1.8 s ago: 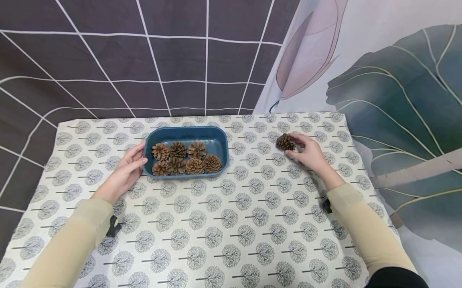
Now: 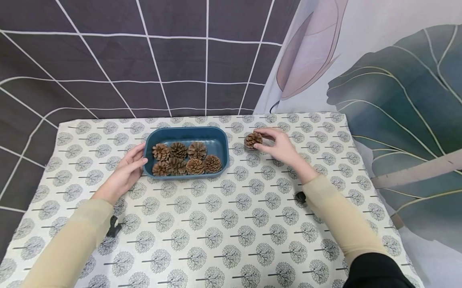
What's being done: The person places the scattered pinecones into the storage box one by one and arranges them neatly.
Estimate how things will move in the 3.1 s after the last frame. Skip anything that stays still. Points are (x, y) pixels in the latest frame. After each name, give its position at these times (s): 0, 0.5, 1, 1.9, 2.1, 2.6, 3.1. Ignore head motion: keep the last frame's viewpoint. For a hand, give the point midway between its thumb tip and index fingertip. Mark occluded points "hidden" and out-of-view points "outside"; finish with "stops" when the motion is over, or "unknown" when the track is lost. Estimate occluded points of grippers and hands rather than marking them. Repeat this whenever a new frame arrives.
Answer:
brown pinecone: (253, 141) (239, 139) (226, 137) (214, 143) (214, 145) (215, 147) (215, 148)
right hand: (258, 138) (243, 135) (230, 132) (214, 141) (213, 143) (213, 146) (214, 147)

